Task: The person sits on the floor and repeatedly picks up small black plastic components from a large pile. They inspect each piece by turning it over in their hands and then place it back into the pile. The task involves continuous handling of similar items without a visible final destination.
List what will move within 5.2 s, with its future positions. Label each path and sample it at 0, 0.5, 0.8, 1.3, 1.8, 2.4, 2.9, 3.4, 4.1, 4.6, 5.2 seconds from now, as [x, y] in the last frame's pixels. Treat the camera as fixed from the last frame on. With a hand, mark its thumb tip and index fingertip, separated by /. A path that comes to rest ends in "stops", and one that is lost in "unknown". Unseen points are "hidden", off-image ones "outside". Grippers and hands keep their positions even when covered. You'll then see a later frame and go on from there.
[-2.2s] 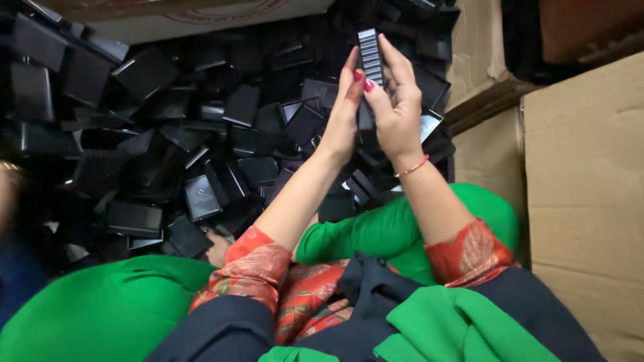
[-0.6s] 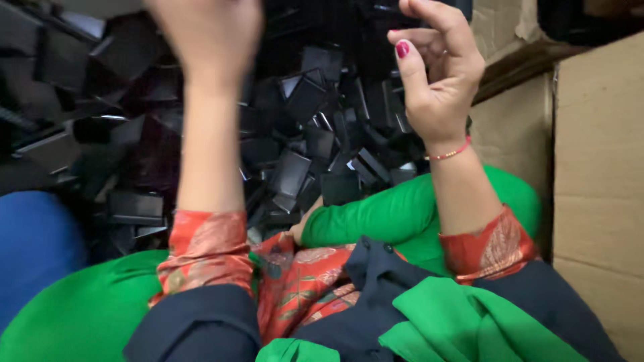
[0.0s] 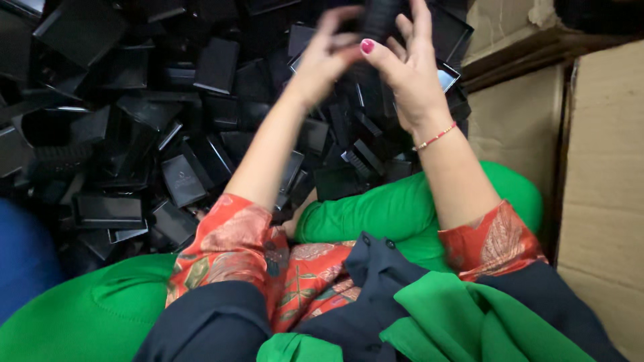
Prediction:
black ribbed plastic case half: [380, 18] [416, 43] [413, 37] [405, 2] [381, 4] [378, 11] [348, 34] hidden hidden hidden hidden
black plain plastic case half: hidden hidden hidden [276, 14] [343, 6] [357, 14] [340, 56] hidden hidden hidden hidden
black ribbed plastic case half: hidden hidden hidden hidden hidden hidden hidden hidden hidden [327, 73] [302, 83]
left hand: [363, 59]/[360, 18] [335, 129]/[342, 91] [321, 132]/[332, 89] [282, 32]/[283, 10] [369, 56]/outside [378, 64]/outside [355, 44]/outside unknown
right hand: [378, 48]/[412, 0] [427, 12]/[413, 9] [421, 9]/[412, 4] [396, 18]/outside [388, 48]/outside [396, 50]/outside [362, 75]/[367, 16] [422, 13]/outside [424, 16]/[424, 22] [368, 56]/[374, 33] [362, 82]/[367, 43]

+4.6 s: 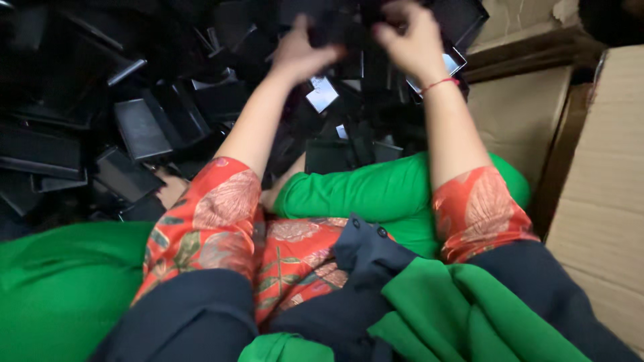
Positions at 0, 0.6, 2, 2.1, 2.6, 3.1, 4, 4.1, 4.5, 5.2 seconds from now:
black ribbed plastic case half: [326, 34] [299, 38] [279, 41] [278, 35] outside outside hidden hidden hidden hidden
black plain plastic case half: hidden hidden hidden hidden hidden hidden hidden hidden [240, 18] outside
left hand: [341, 51]/[314, 16] outside/[310, 10] [268, 5]/[277, 3] [271, 0]/outside [398, 1]/outside outside unknown
right hand: [375, 23]/outside [364, 51]/[376, 8] [310, 10]/outside outside [430, 18]/outside [428, 42]/outside [419, 10]/outside [423, 9]/outside [391, 23]/outside [348, 64]/outside

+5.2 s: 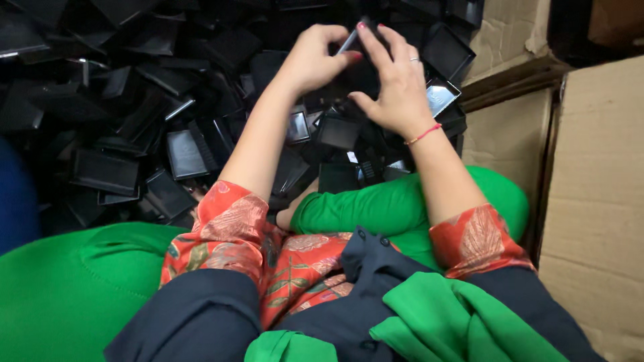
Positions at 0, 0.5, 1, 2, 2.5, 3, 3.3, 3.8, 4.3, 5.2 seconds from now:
black plain plastic case half: [349, 48] [397, 43] [399, 46] [400, 16] hidden hidden hidden hidden hidden hidden
black ribbed plastic case half: hidden hidden [282, 61] [382, 24] hidden hidden hidden hidden hidden hidden
black plastic case half: hidden hidden hidden hidden hidden hidden [280, 72] [353, 41] [449, 52] [407, 48]
left hand: [354, 60]/[349, 53] [342, 20]/outside [300, 74]/[262, 40] [395, 71]/outside unknown
right hand: [355, 98]/[364, 28] [395, 56]/[410, 9] [426, 36]/[412, 16] [415, 67]/[414, 13] [390, 68]/[403, 29] [419, 38]/[431, 13] [397, 47]/[404, 28] [347, 89]/[378, 23] [479, 26]/[457, 25] [424, 34]/[403, 17]

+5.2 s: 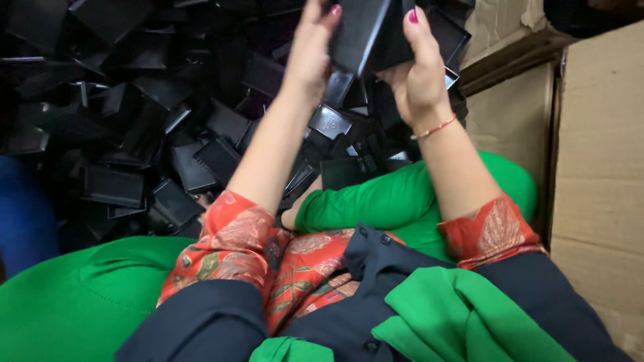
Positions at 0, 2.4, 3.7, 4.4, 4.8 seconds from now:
black plain plastic case half: hidden hidden [288, 92] [322, 14] [337, 13]
black ribbed plastic case half: hidden hidden [442, 38] [355, 26] [372, 36]
left hand: [334, 12]/outside [328, 31]/[323, 18] [301, 106]/[303, 90] [325, 13]/outside [350, 31]/outside
right hand: [412, 20]/[390, 5] [412, 25]/[420, 13] [402, 50]/[418, 37] [372, 12]/outside [359, 75]/outside

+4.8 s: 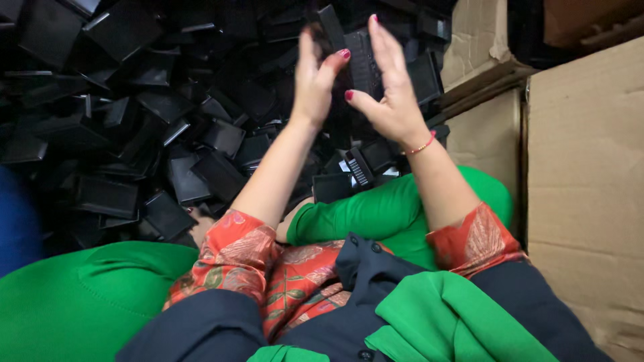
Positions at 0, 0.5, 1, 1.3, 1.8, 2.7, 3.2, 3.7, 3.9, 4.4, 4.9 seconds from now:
black plain plastic case half: [330, 42] [359, 57] [356, 62] [354, 48] hidden hidden hidden hidden hidden hidden hidden
black ribbed plastic case half: [362, 62] [380, 39] [377, 46] [369, 47] hidden hidden hidden hidden hidden hidden hidden
black plain plastic case half: hidden hidden hidden hidden hidden [305, 111] [310, 46] [369, 64] [369, 63] [359, 66] [352, 65]
black ribbed plastic case half: hidden hidden hidden hidden hidden [360, 101] [348, 82] [404, 53] [400, 54] [417, 50] [407, 59]
left hand: [342, 57]/[312, 13] [366, 69]/[348, 9] [358, 69]/[346, 12] [362, 67]/[347, 18] unknown
right hand: [351, 96]/[377, 19] [384, 65]/[394, 21] [381, 72]/[386, 26] [378, 83]/[386, 28] [387, 83]/[405, 34] [343, 111]/[371, 95] [352, 55]/[341, 51] [393, 73]/[391, 53] [388, 73]/[394, 31] [397, 60]/[425, 20] [420, 50]/[404, 24]

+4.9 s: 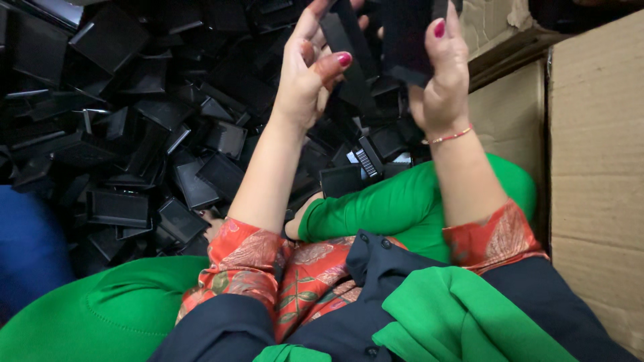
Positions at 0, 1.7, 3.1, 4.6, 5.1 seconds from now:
left hand: [350, 63]/outside [313, 64]/[308, 41] [356, 46]/outside [290, 32]/[286, 5] [313, 121]/[312, 108]
right hand: [422, 30]/outside [417, 30]/[423, 23] [375, 61]/outside [400, 34]/[405, 12] [338, 147]/[341, 136]

